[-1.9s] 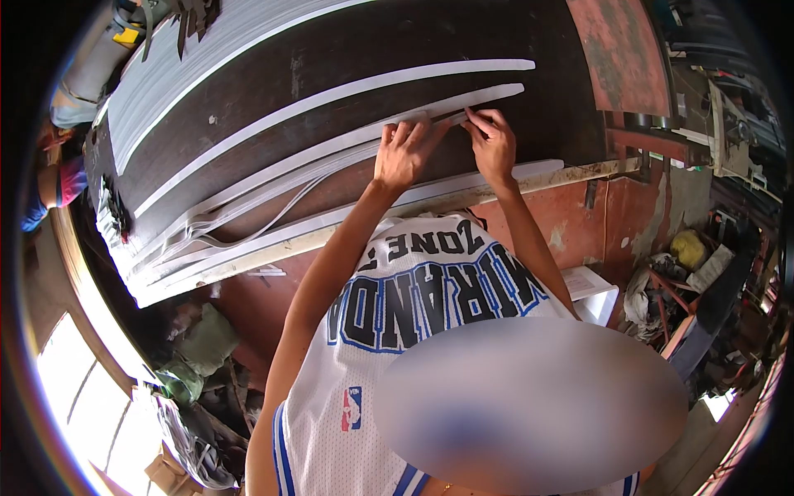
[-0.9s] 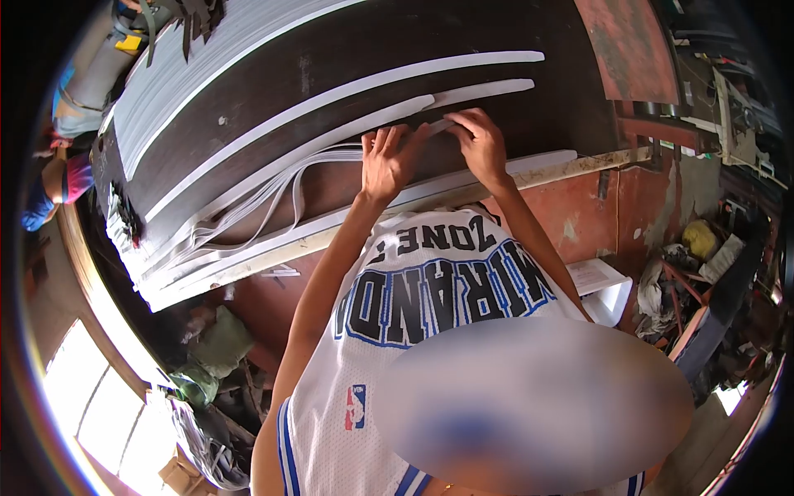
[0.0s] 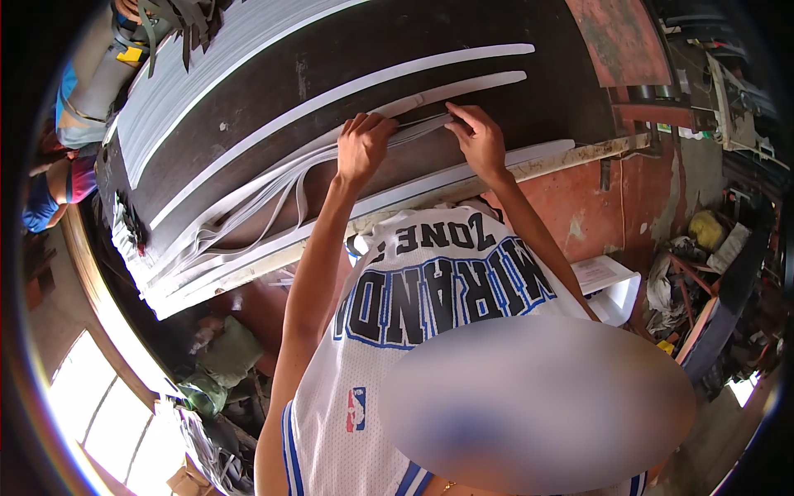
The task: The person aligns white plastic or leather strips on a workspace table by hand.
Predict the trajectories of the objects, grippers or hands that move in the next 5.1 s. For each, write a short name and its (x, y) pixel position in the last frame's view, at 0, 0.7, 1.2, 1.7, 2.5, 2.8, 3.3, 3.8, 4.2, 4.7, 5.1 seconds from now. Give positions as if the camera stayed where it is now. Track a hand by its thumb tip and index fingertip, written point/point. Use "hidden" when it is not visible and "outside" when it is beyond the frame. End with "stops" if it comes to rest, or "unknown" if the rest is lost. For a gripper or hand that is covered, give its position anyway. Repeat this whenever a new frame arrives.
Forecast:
bundle of white strips: (310, 162) (271, 194) (282, 193) (255, 216) (249, 224) (255, 223) (261, 225) (252, 233) (295, 211) (322, 179) (287, 193)
left hand: (389, 130)/(392, 124) (376, 164)/(379, 138) (276, 203)/(268, 193) (218, 249)/(210, 243) (174, 271)/(172, 265) (203, 271)/(196, 260) (199, 271)/(195, 261) (163, 294)/(162, 286) (245, 233)/(235, 212) (235, 234)/(228, 224) (200, 259)/(193, 248)
right hand: (449, 124)/(449, 102) (455, 123)/(449, 112) (491, 111)/(488, 100) (506, 107)/(504, 96) (527, 107)/(524, 94) (528, 108)/(525, 96) (538, 109)/(535, 97) (547, 114)/(542, 100) (553, 113)/(548, 99) (515, 114)/(517, 103) (490, 119)/(485, 107)

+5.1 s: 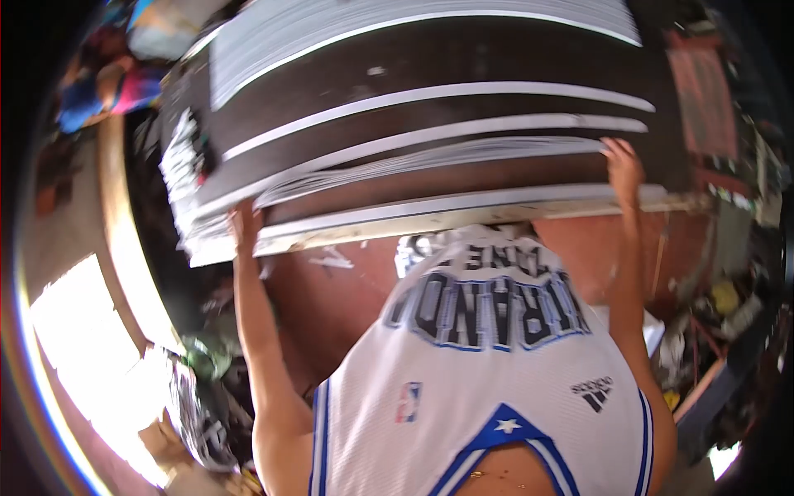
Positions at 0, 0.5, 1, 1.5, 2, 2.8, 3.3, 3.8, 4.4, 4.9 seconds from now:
bundle of white strips: (403, 162) (383, 177) (428, 171) (403, 170) (430, 159) (416, 161) (420, 160) (423, 159) (425, 155) (417, 155)
pair of overlapping white strips: (403, 138) (403, 138) (403, 138) (406, 141) (389, 139) (377, 142) (381, 140) (381, 143) (375, 135) (375, 135)
left hand: (256, 212)/(251, 198) (231, 223)/(230, 210) (202, 227)/(200, 219) (492, 138)/(497, 122) (482, 127)/(485, 112) (482, 126)/(482, 113) (496, 122)/(495, 111) (497, 129)/(501, 120) (503, 153)/(513, 129) (495, 150)/(513, 127)
right hand: (607, 150)/(606, 139) (639, 156)/(639, 147) (619, 157)/(620, 147) (599, 149)/(603, 136) (583, 142)/(588, 130) (575, 140)/(581, 114) (575, 141)/(581, 116) (575, 141)/(584, 114) (574, 141)/(576, 125) (570, 143)/(578, 131)

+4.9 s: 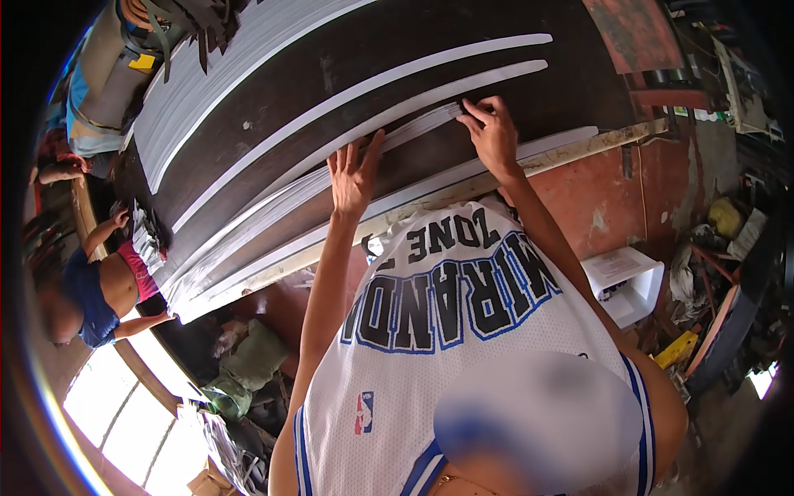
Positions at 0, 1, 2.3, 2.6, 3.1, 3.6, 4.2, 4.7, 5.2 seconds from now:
bundle of white strips: (298, 195) (283, 199) (272, 204) (270, 204) (270, 202) (270, 203) (265, 206) (276, 204) (283, 198)
left hand: (377, 156)/(382, 131) (375, 156)/(390, 125) (386, 144)/(385, 113) (384, 141)/(385, 109) (387, 141)/(387, 112) (388, 142)/(385, 114) (383, 145)/(380, 121) (340, 143)/(336, 130) (360, 135)/(355, 120)
right hand: (458, 118)/(464, 102) (434, 129)/(436, 106) (406, 137)/(411, 122) (407, 136)/(411, 121) (409, 135)/(411, 114) (414, 140)/(404, 114) (399, 138)/(393, 121) (434, 122)/(435, 108) (483, 100)/(485, 88)

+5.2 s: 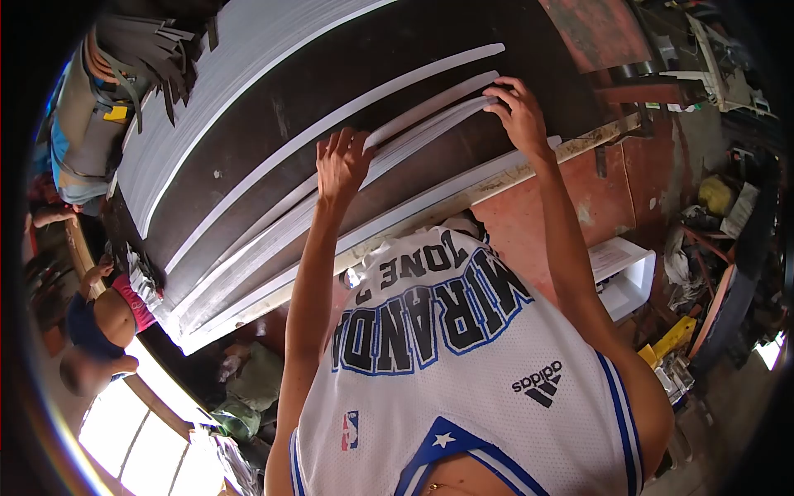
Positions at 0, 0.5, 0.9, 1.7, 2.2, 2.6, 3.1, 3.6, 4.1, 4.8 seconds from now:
bundle of white strips: (295, 221) (287, 232) (279, 239) (306, 216) (305, 217) (307, 211) (307, 200) (304, 198) (304, 204) (318, 200)
pair of overlapping white strips: (305, 188) (293, 201) (282, 209) (310, 190) (311, 189) (305, 186) (309, 169) (305, 156) (303, 162) (310, 160)
left hand: (371, 150)/(365, 135) (348, 171)/(342, 157) (337, 179)/(331, 167) (422, 124)/(415, 110) (416, 122)/(409, 110) (419, 113)/(411, 101) (416, 104)/(409, 92) (394, 111)/(390, 106) (388, 117)/(382, 114) (403, 116)/(398, 111)
right hand: (487, 106)/(488, 94) (484, 116)/(484, 103) (484, 118)/(484, 105) (476, 121)/(476, 107) (475, 120)/(476, 105) (477, 108)/(479, 94) (473, 99)/(473, 86) (437, 114)/(438, 101) (435, 121)/(434, 108) (447, 119)/(446, 105)

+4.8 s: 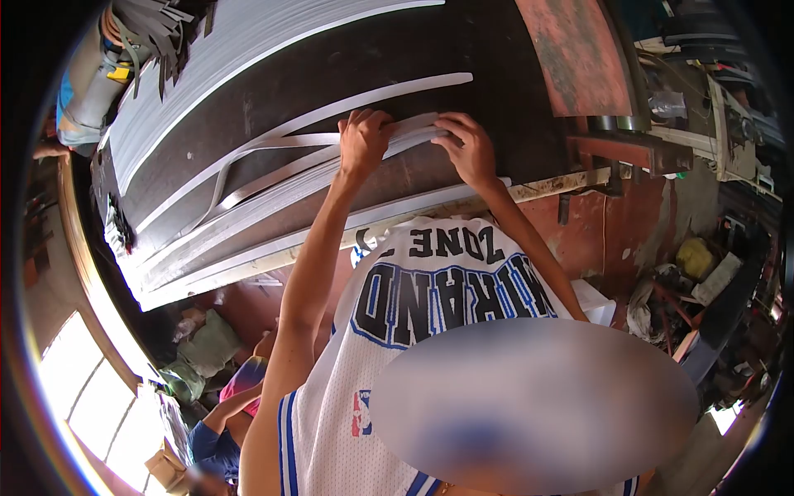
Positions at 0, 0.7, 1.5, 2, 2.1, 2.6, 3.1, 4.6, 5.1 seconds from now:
bundle of white strips: (288, 197) (289, 192) (275, 198) (263, 205) (253, 212) (289, 201) (295, 207) (351, 166) (314, 173)
pair of overlapping white strips: (285, 159) (287, 159) (269, 174) (253, 187) (246, 192) (277, 178) (288, 184) hidden hidden
left hand: (391, 126)/(387, 120) (402, 131)/(403, 121) (365, 167)/(377, 140) (317, 177)/(319, 159) (301, 177)/(304, 164) (233, 205)/(238, 196) (190, 257)/(192, 244) (328, 170)/(328, 155) (426, 134)/(440, 109)
right hand: (434, 139)/(437, 125) (433, 139)/(442, 108) (441, 134)/(441, 118) (448, 130)/(447, 114) (449, 130)/(449, 115) (535, 121)/(534, 106) (565, 128)/(564, 114) (511, 123)/(514, 108) (455, 126)/(464, 106)

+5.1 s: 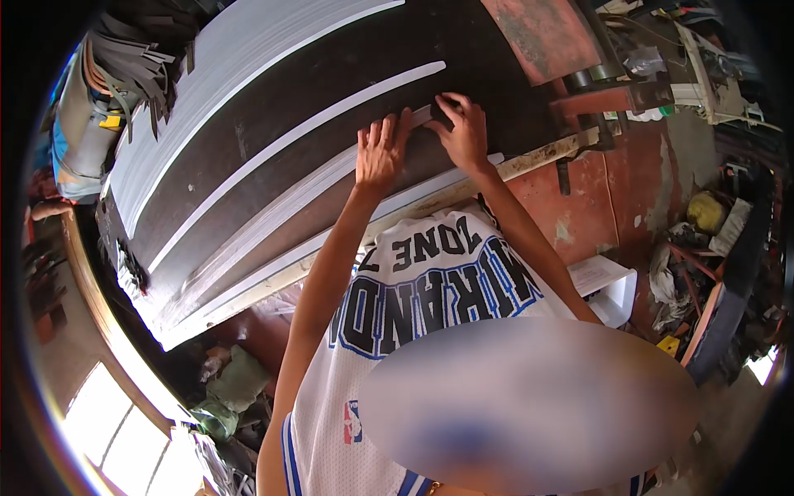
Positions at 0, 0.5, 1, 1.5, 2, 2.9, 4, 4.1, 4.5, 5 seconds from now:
bundle of white strips: (298, 196) (290, 202) (291, 204) (288, 207) (291, 206) (270, 216) (292, 202) (291, 205) (290, 213) (294, 218)
left hand: (401, 138)/(409, 109) (393, 141)/(396, 108) (394, 144)/(395, 109) (393, 144)/(390, 110) (393, 144)/(395, 109) (340, 176)/(336, 145) (262, 231)/(251, 217) (250, 241)/(239, 229) (229, 262)/(219, 246) (231, 270)/(219, 248)
right hand: (428, 124)/(433, 102) (420, 127)/(420, 108) (422, 130)/(420, 111) (422, 130)/(417, 110) (421, 130)/(415, 108) (424, 122)/(409, 112) (542, 90)/(535, 77) (543, 91)/(537, 78) (554, 93)/(547, 80) (568, 96)/(564, 83)

